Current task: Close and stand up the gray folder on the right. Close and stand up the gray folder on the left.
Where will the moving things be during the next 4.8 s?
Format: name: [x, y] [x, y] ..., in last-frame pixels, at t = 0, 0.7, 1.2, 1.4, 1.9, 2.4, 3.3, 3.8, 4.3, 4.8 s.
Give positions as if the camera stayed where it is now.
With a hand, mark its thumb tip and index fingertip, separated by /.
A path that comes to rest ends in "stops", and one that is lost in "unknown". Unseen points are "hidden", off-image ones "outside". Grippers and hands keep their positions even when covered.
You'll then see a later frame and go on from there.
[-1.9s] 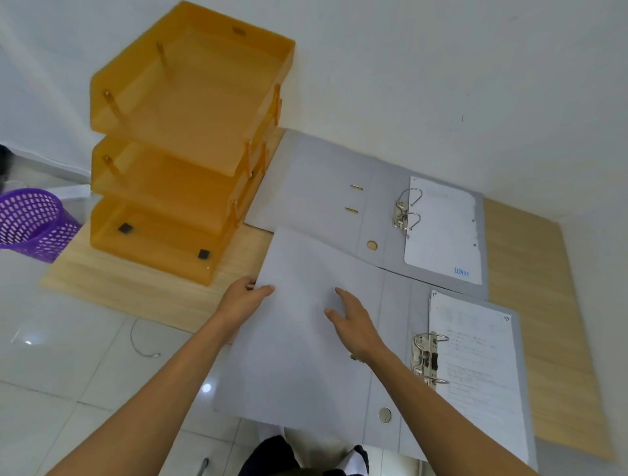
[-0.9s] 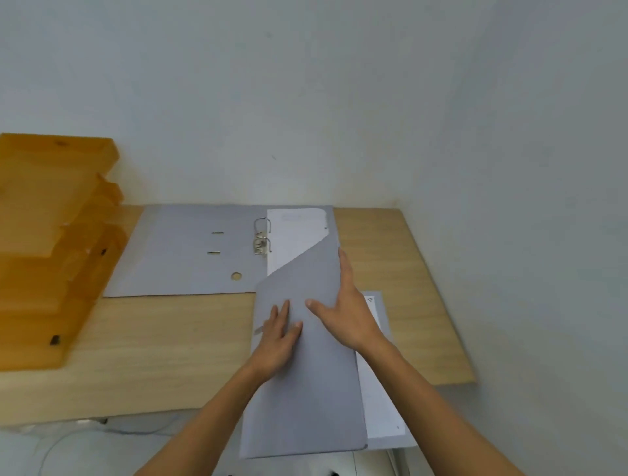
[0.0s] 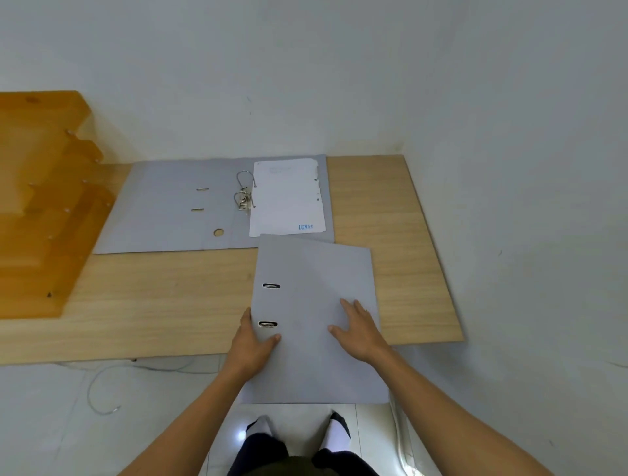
gray lever arch folder: [314, 319] [337, 312] [365, 225] [381, 206] [413, 202] [432, 177] [429, 152] [429, 167] stops
left hand: [278, 336]/[251, 309] [308, 261]/[331, 275] [373, 257]/[379, 226] [380, 248]/[380, 208] [413, 232]/[402, 186] [446, 196]/[424, 149] [424, 181]/[416, 152] [363, 189]/[361, 179] [211, 222]/[212, 215] [139, 236]/[130, 221]
right hand: [329, 323]/[344, 298] [345, 278]/[360, 267] [354, 203]/[388, 165] [373, 210]/[401, 171] [425, 203]/[438, 178] [458, 177]/[470, 178] [452, 172]/[464, 155] [395, 176]/[397, 163] [276, 191]/[276, 178] [197, 210]/[202, 202]

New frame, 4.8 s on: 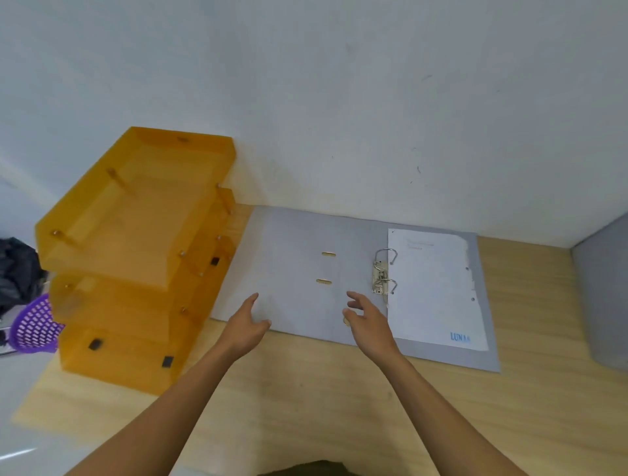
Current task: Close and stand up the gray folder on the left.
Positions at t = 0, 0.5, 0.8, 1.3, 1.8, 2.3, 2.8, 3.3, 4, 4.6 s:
gray lever arch folder: [355, 283] [355, 283] [365, 286] [376, 295] [418, 294] [435, 321] [452, 330] [463, 339] [530, 282] [597, 285]
left hand: [269, 320]/[257, 293] [290, 337]/[280, 305] [258, 314]/[232, 297] [268, 296]/[269, 278] [358, 247]/[386, 242] [421, 320]/[391, 301] [447, 375]/[404, 332] [428, 325]/[441, 353] [619, 325]/[578, 286] outside/[625, 294]
right hand: [348, 308]/[347, 291] [315, 315]/[322, 297] [313, 322]/[321, 305] [311, 310]/[311, 294] [382, 215]/[383, 205] [505, 295]/[497, 261] [496, 365]/[498, 329] [511, 346]/[506, 334] outside/[593, 252] outside

